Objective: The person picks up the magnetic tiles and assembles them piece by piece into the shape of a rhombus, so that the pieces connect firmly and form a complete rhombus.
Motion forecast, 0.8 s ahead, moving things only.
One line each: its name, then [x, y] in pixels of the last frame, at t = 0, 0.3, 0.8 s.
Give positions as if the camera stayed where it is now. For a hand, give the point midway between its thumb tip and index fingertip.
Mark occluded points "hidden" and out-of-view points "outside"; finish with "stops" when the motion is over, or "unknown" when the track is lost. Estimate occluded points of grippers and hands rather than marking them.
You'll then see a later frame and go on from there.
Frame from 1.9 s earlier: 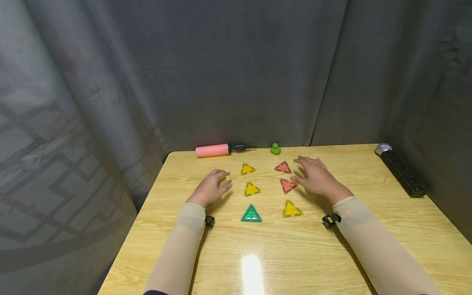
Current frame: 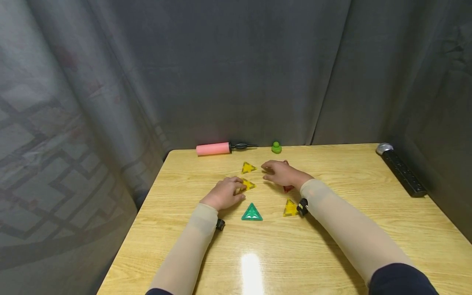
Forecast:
yellow triangular magnetic tile: [247, 184] [240, 183] [234, 181]
left hand: [249, 193] [243, 191] [237, 188]
right hand: [266, 172] [262, 173] [256, 174]

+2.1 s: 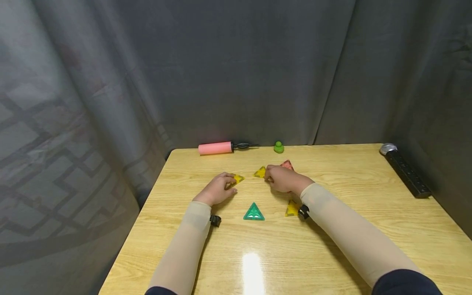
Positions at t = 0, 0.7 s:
right hand: [270, 184] [268, 174]

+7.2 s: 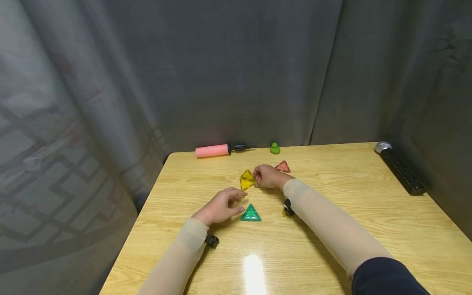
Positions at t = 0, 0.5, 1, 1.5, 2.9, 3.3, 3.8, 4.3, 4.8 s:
green triangular magnetic tile: [251, 215] [251, 215] [251, 215] [252, 215] [244, 211] [243, 207] [241, 203] [239, 193] [233, 182]
left hand: [248, 203] [251, 208] [255, 213] [255, 216] [250, 213] [247, 208] [243, 199] [239, 193] [233, 180]

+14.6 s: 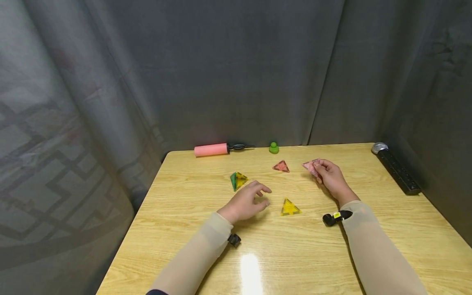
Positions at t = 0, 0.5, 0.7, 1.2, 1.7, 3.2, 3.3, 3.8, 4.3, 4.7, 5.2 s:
red triangular magnetic tile: [310, 167] [316, 164] [316, 162] [320, 161] [318, 162] [311, 163] [310, 163] [299, 165] [296, 166] [289, 169] [280, 175]
yellow triangular magnetic tile: [290, 208] [290, 208] [290, 208] [291, 207] [289, 205] [276, 195] [276, 194] [275, 198] [275, 196] stops
left hand: [273, 199] [287, 215] [290, 221] [294, 228] [291, 226] [277, 212] stops
right hand: [319, 166] [324, 162] [324, 163] [327, 163] [324, 164] [318, 166] [318, 166] [307, 169] [303, 170] [298, 172] [289, 177]

